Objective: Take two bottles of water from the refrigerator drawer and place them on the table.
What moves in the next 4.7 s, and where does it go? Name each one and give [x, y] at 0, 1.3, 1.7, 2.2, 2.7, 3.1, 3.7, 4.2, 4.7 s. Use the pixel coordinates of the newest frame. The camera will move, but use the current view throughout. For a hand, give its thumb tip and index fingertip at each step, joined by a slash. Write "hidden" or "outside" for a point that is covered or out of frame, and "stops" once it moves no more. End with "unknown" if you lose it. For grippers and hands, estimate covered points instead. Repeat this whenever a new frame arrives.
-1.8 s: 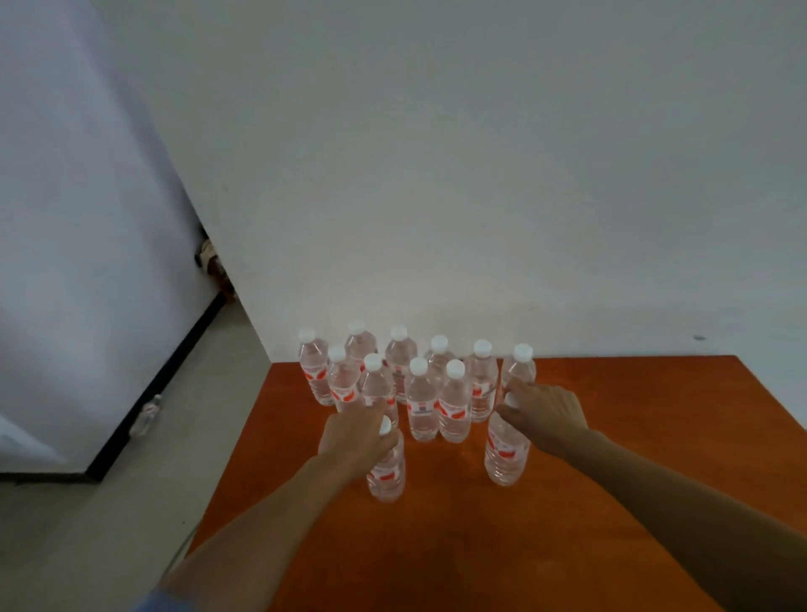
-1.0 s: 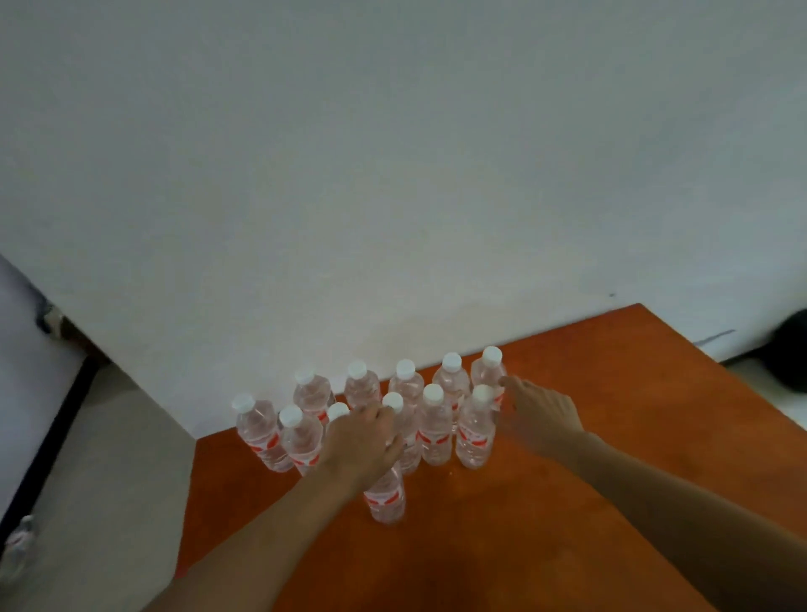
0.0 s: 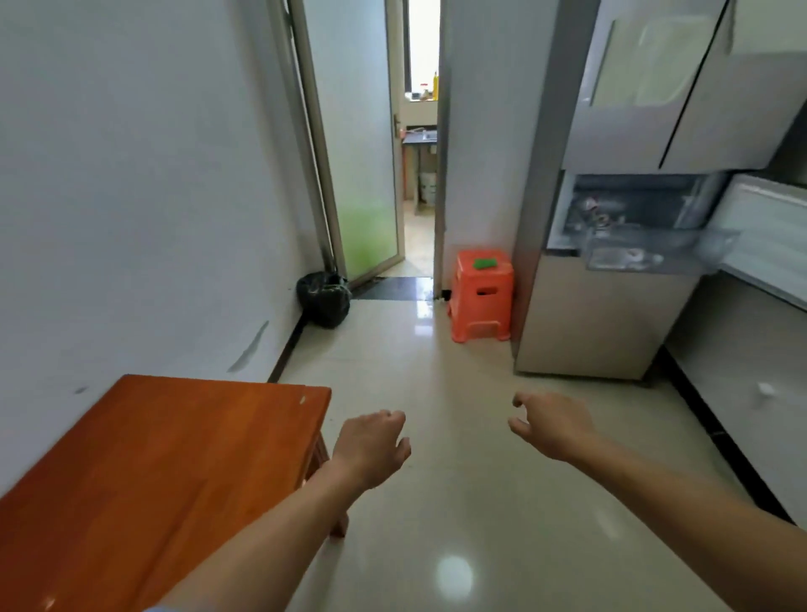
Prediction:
clear water bottle with red label: [623, 257] [623, 257] [623, 257] [623, 257] [627, 258] [617, 249] [618, 249] [606, 222] [609, 217]
clear water bottle with red label: [608, 220] [608, 220] [608, 220] [608, 220] [608, 220] [608, 220] [608, 220] [614, 222] [618, 238]
left hand: [411, 432]/[397, 430] [638, 233]/[629, 234] [631, 215]/[623, 216] [634, 245]/[624, 246] [634, 255]/[631, 258] [619, 240]/[615, 240] [640, 237]/[637, 234] [612, 203]/[600, 206] [617, 202]/[600, 208]
right hand: [506, 413]/[513, 396] [704, 239]/[712, 239] [677, 210]/[681, 209] [658, 225]/[660, 226] [649, 235]/[650, 236] [658, 231]/[660, 233] [669, 235]/[670, 237] [605, 219]/[601, 216] [596, 236]/[590, 233]

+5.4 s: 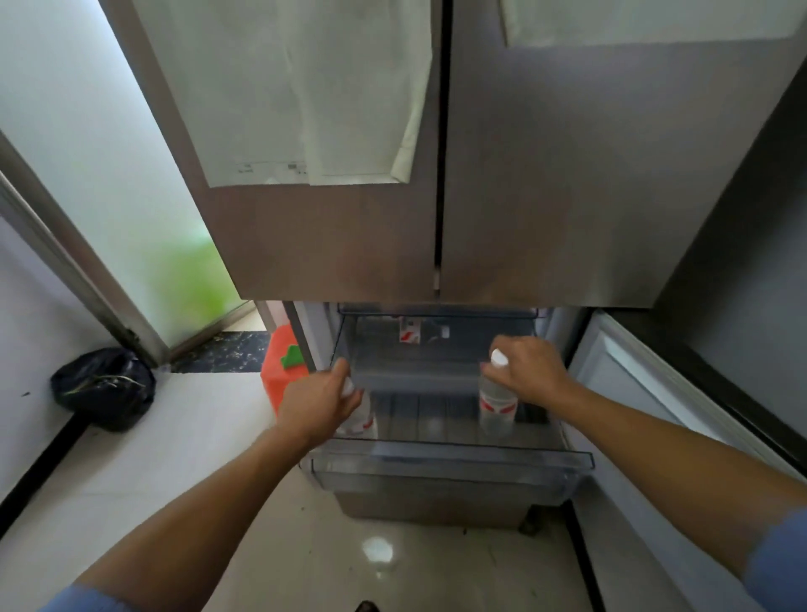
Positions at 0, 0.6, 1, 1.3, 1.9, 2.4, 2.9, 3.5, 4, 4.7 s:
clear water bottle with red label: [356, 414] outside hidden hidden hidden hidden hidden hidden hidden hidden
clear water bottle with red label: [498, 396] [329, 478] outside hidden hidden hidden hidden hidden hidden hidden
left hand: [366, 383]/[351, 375] [119, 532]/[73, 537] unknown
right hand: [482, 361]/[497, 355] [277, 425]/[313, 408] outside unknown

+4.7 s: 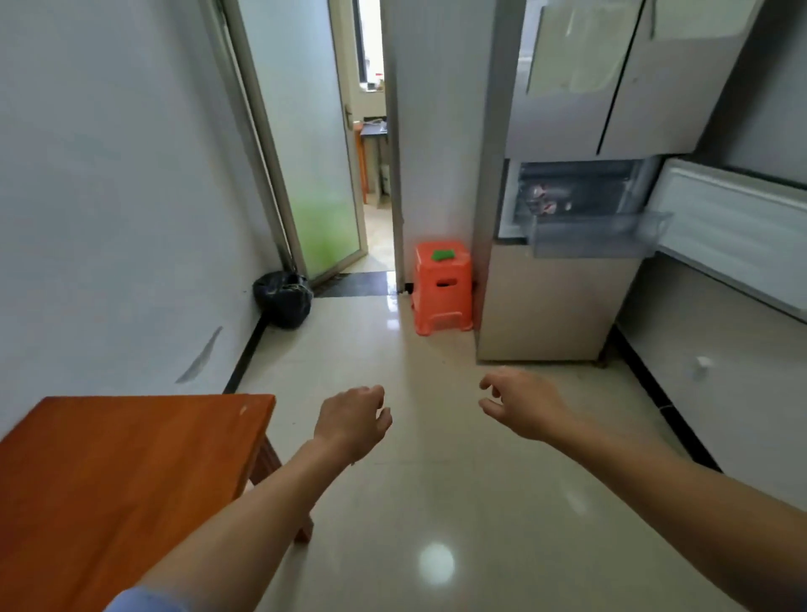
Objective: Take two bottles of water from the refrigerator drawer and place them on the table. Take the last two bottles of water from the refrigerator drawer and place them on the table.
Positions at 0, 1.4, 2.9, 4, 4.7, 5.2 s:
clear water bottle with red label: [549, 207] [549, 207] [561, 223] [587, 219] [599, 175] [565, 214]
clear water bottle with red label: [543, 192] [543, 192] [543, 192] [567, 199] [563, 171] [548, 227]
left hand: [390, 404]/[379, 403] [568, 204]/[561, 207] [536, 212]/[530, 208] [558, 207]/[549, 203] [563, 150]/[551, 154] [528, 203]/[513, 211]
right hand: [477, 399]/[478, 385] [608, 199]/[609, 198] [587, 234]/[590, 231] [612, 218]/[615, 216] [603, 148]/[609, 150] [561, 179]/[562, 181]

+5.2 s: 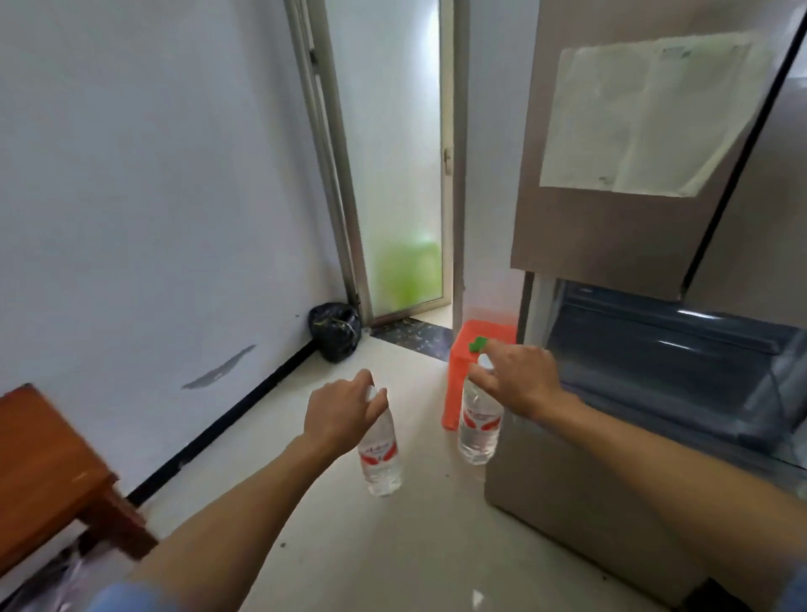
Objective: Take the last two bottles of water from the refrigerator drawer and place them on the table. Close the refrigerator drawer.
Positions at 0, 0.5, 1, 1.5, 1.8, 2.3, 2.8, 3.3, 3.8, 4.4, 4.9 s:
clear water bottle with red label: [480, 415] [138, 535] outside outside outside outside outside outside hidden hidden hidden
clear water bottle with red label: [378, 447] outside outside outside outside outside outside hidden hidden hidden hidden
left hand: [386, 385]/[367, 387] outside outside outside outside outside outside outside [125, 491]/[137, 481] [398, 449]/[398, 445] [559, 417]/[548, 428]
right hand: [465, 360]/[484, 360] [85, 503]/[124, 479] outside outside outside outside outside outside [186, 542]/[219, 505] [478, 553]/[510, 551] [687, 469]/[682, 475]

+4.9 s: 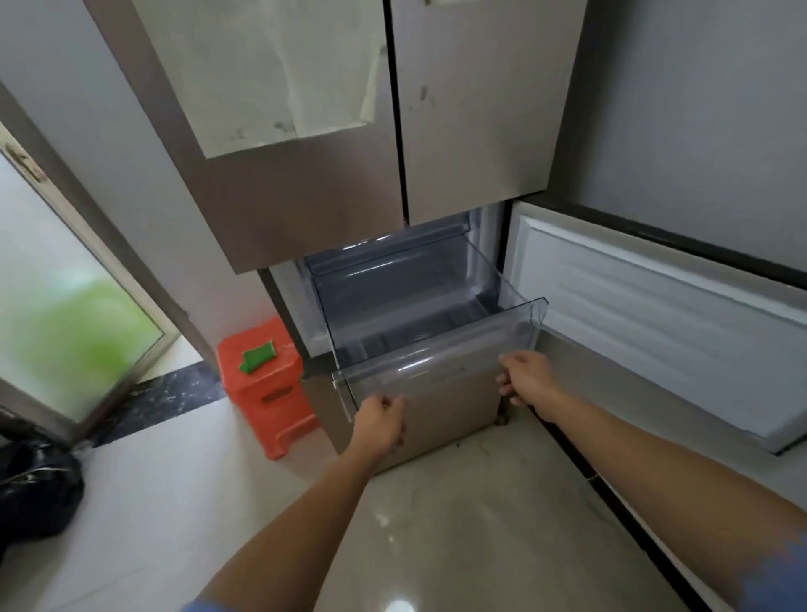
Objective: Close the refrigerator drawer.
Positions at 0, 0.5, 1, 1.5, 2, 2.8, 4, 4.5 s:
clear plastic refrigerator drawer: [422, 322] [419, 310] [404, 287] [396, 279] [395, 276] [395, 276] [395, 276] hidden
refrigerator compartment door with white lining: [656, 315] [656, 315] [656, 315] [656, 315] [656, 315] [636, 344] [420, 321] [429, 317]
left hand: [402, 397]/[401, 414] [379, 350]/[394, 359] [356, 296]/[370, 303] [353, 285]/[357, 289] [377, 296]/[377, 301] [527, 359]/[524, 367] [280, 302]/[268, 302] [296, 272]/[230, 250]
right hand: [502, 358]/[499, 364] [488, 313]/[478, 315] [454, 267]/[447, 272] [441, 251]/[433, 259] [477, 252]/[480, 255] [689, 251]/[691, 261] [392, 292]/[397, 274] [382, 283]/[386, 277]

